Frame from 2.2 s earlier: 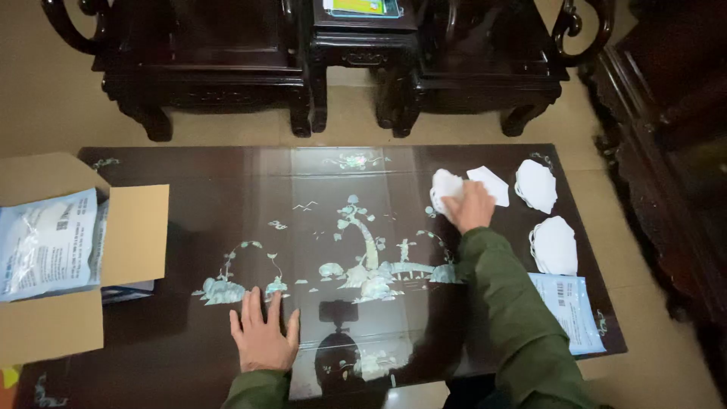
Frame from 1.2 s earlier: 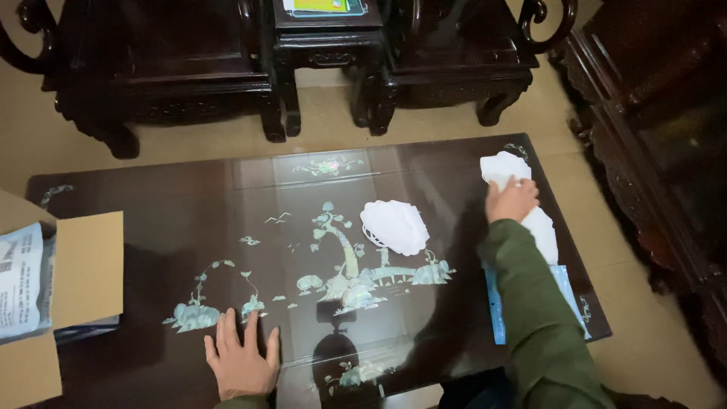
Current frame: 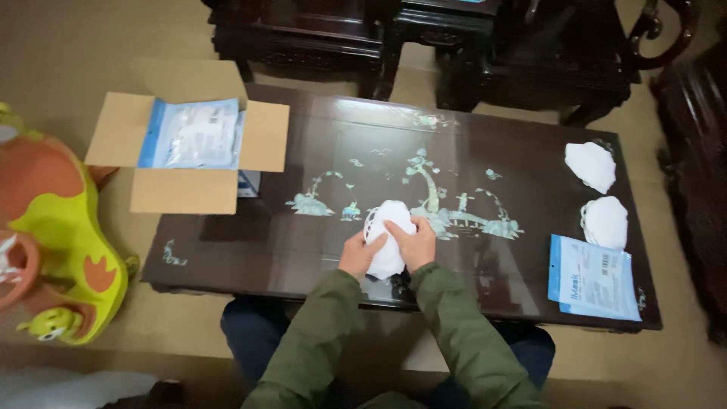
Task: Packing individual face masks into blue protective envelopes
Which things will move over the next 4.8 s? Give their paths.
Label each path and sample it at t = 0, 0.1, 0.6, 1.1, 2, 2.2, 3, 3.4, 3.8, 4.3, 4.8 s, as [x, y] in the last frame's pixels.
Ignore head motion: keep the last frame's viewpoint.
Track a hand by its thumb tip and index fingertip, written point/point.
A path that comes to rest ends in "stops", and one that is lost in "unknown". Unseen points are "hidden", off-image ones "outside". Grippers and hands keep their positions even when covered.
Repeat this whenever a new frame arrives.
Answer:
stack of white face masks: [387, 236] [366, 236] [289, 234] [289, 228] [290, 235] stops
white folded face mask: hidden hidden hidden hidden hidden hidden [384, 244] [407, 228] [402, 253] [393, 250] [390, 251]
left hand: [394, 238]/[387, 234] [368, 237]/[359, 232] [285, 225]/[256, 221] [292, 234]/[264, 222] [296, 234]/[268, 228] [293, 233]/[264, 225] [381, 246]/[369, 241] [402, 243]/[395, 241] [395, 257]/[392, 242] [396, 241]/[392, 244] [389, 244]/[385, 242]
right hand: [388, 224]/[404, 223] [386, 223]/[404, 222] [401, 254]/[426, 234] [402, 253]/[427, 233] [404, 254]/[429, 234] [404, 254]/[428, 234] [433, 234]/[428, 220] [408, 235]/[410, 235] [419, 251]/[413, 244] [405, 248]/[409, 245] [564, 303]/[592, 289]

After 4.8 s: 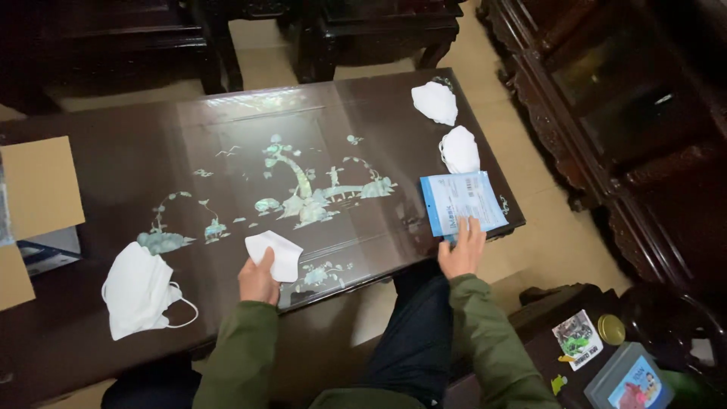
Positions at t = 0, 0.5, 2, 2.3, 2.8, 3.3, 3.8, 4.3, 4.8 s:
white folded face mask: [275, 254] [279, 255] [266, 268] [265, 274] [294, 252] [296, 246] hidden hidden hidden
blue mask envelope: [462, 202] [467, 203] [347, 205] [326, 229] [327, 225] [317, 233] [312, 245] [312, 238] [327, 226]
left hand: [270, 249]/[268, 247] [274, 248]/[271, 246] [258, 260]/[261, 261] [256, 266]/[260, 267] [292, 244]/[289, 246] [275, 238]/[297, 251] [307, 244]/[299, 246] [302, 248]/[298, 252] [248, 258]/[231, 247]
right hand: [446, 237]/[462, 217] [456, 244]/[451, 216] [350, 245]/[341, 230] [319, 265]/[319, 246] [318, 249]/[321, 249] [306, 261]/[307, 261] [342, 239]/[348, 224] [302, 256]/[301, 235] [322, 241]/[324, 220]

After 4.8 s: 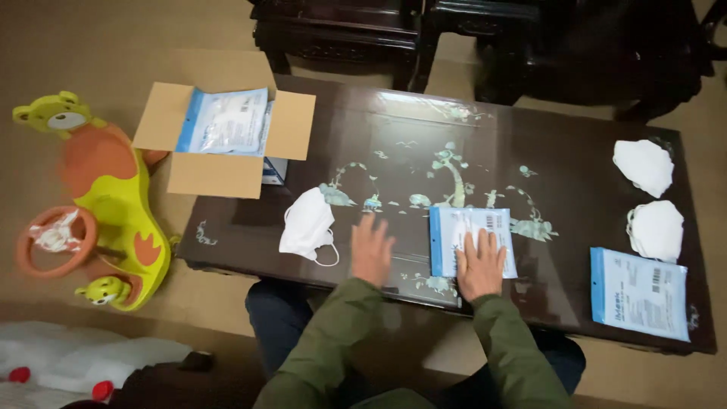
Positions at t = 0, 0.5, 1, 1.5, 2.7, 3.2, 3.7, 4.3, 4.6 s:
blue mask envelope: [471, 242] [481, 244] [481, 244] [481, 244] [481, 244] [486, 241] [484, 241] [463, 242] [446, 251]
white folded face mask: hidden hidden [310, 212] [402, 244] [402, 255] [425, 245] [441, 250] hidden hidden
left hand: [394, 237]/[386, 221] [316, 221]/[288, 209] [313, 223]/[289, 206] [399, 246]/[391, 237] [399, 239]/[407, 241] [434, 235]/[429, 236] [445, 245]/[440, 244] [450, 242]/[443, 248] [443, 248]/[433, 246]
right hand: [457, 253]/[467, 234] [458, 252]/[469, 234] [465, 252]/[477, 235] [415, 255]/[414, 243] [419, 258]/[424, 252] [454, 247]/[462, 247] [467, 250]/[470, 248] [443, 262]/[447, 265] [483, 254]/[502, 248]

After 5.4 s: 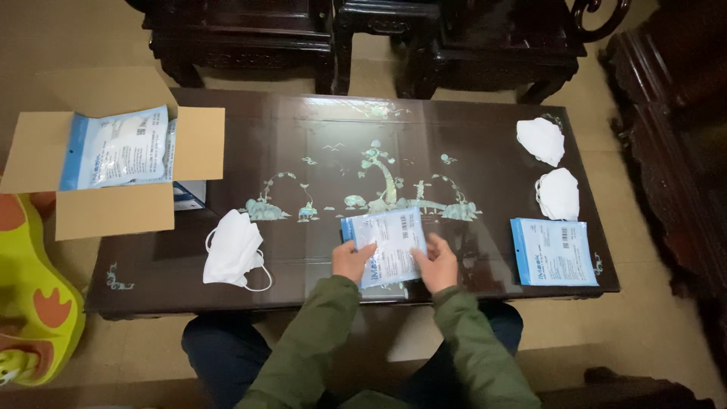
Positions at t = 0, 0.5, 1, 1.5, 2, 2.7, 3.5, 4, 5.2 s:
blue mask envelope: [384, 247] [400, 245] [440, 237] stops
white folded face mask: hidden hidden hidden hidden hidden hidden [226, 236] [230, 229] [355, 264]
left hand: [376, 248]/[369, 251] [359, 241]/[352, 229] [350, 251]/[334, 233] [250, 237]/[238, 232] [235, 247]/[212, 241] [228, 247]/[202, 244] [227, 248]/[200, 240] [232, 241]/[224, 244] [349, 266]/[348, 255]
right hand: [410, 251]/[431, 236] [391, 251]/[394, 235] [428, 242]/[434, 224] [364, 261]/[370, 242] [364, 259]/[369, 242] [365, 260]/[370, 242] [365, 259]/[369, 242] [366, 259]/[370, 242] [373, 255]/[371, 244]

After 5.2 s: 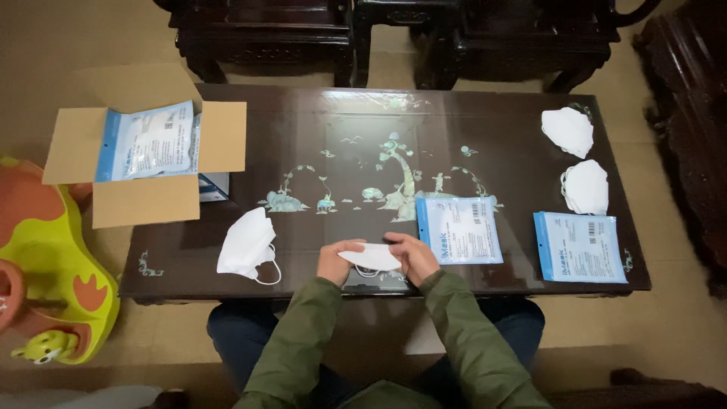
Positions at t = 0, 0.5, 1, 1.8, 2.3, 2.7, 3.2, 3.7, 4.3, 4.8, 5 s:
blue mask envelope: [459, 229] [459, 229] [460, 229] [438, 233] [427, 246] [417, 248] [407, 251] [404, 251] [453, 242] [477, 241] [477, 241]
white folded face mask: [370, 257] [366, 254] [379, 254] [411, 253] hidden hidden hidden hidden hidden hidden hidden
left hand: [365, 258]/[364, 247] [367, 240]/[368, 237] [383, 241]/[379, 248] [418, 245]/[416, 252] [419, 241]/[414, 241] [399, 240]/[381, 236] [386, 249]/[382, 253] [388, 253]/[380, 260] [367, 246]/[351, 230] [305, 231]/[296, 219] [254, 239]/[224, 230]
right hand: [389, 248]/[387, 237] [391, 241]/[396, 240] [433, 239]/[439, 240] [423, 253]/[429, 251] [405, 268]/[409, 268] [433, 249]/[439, 248] [420, 252]/[427, 252] [415, 257]/[437, 244] [442, 244]/[452, 228] [401, 252]/[403, 232] [389, 256]/[394, 236]

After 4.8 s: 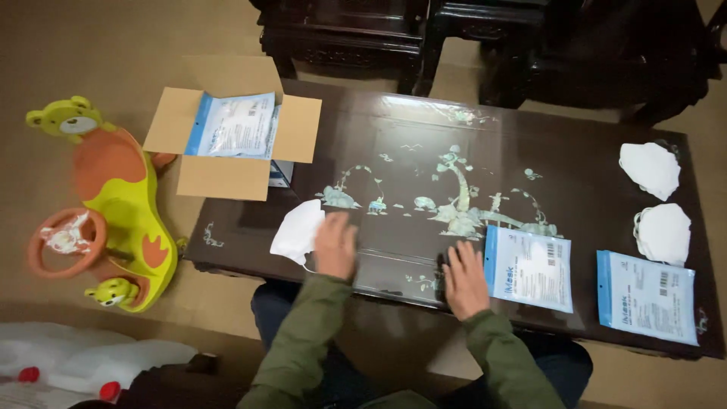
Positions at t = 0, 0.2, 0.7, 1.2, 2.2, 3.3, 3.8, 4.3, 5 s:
blue mask envelope: [528, 268] [528, 268] [528, 268] [528, 268] [528, 268] [521, 266] [482, 258] [475, 259] [446, 258]
white folded face mask: hidden hidden [305, 220] [365, 229] [416, 267] [417, 266] [438, 269] [444, 262] hidden
left hand: [354, 228]/[347, 216] [304, 228]/[279, 215] [304, 231]/[280, 211] [355, 237]/[350, 232] [409, 269]/[412, 258] [422, 252]/[418, 257] [445, 259]/[440, 264] [454, 247]/[443, 260] [430, 260]/[422, 261]
right hand: [445, 266]/[449, 247] [432, 268]/[439, 249] [431, 267]/[438, 250] [440, 250]/[445, 233] [437, 265]/[433, 254] [491, 271]/[496, 274] [465, 270]/[469, 264] [453, 273]/[458, 277] [467, 262]/[471, 259]

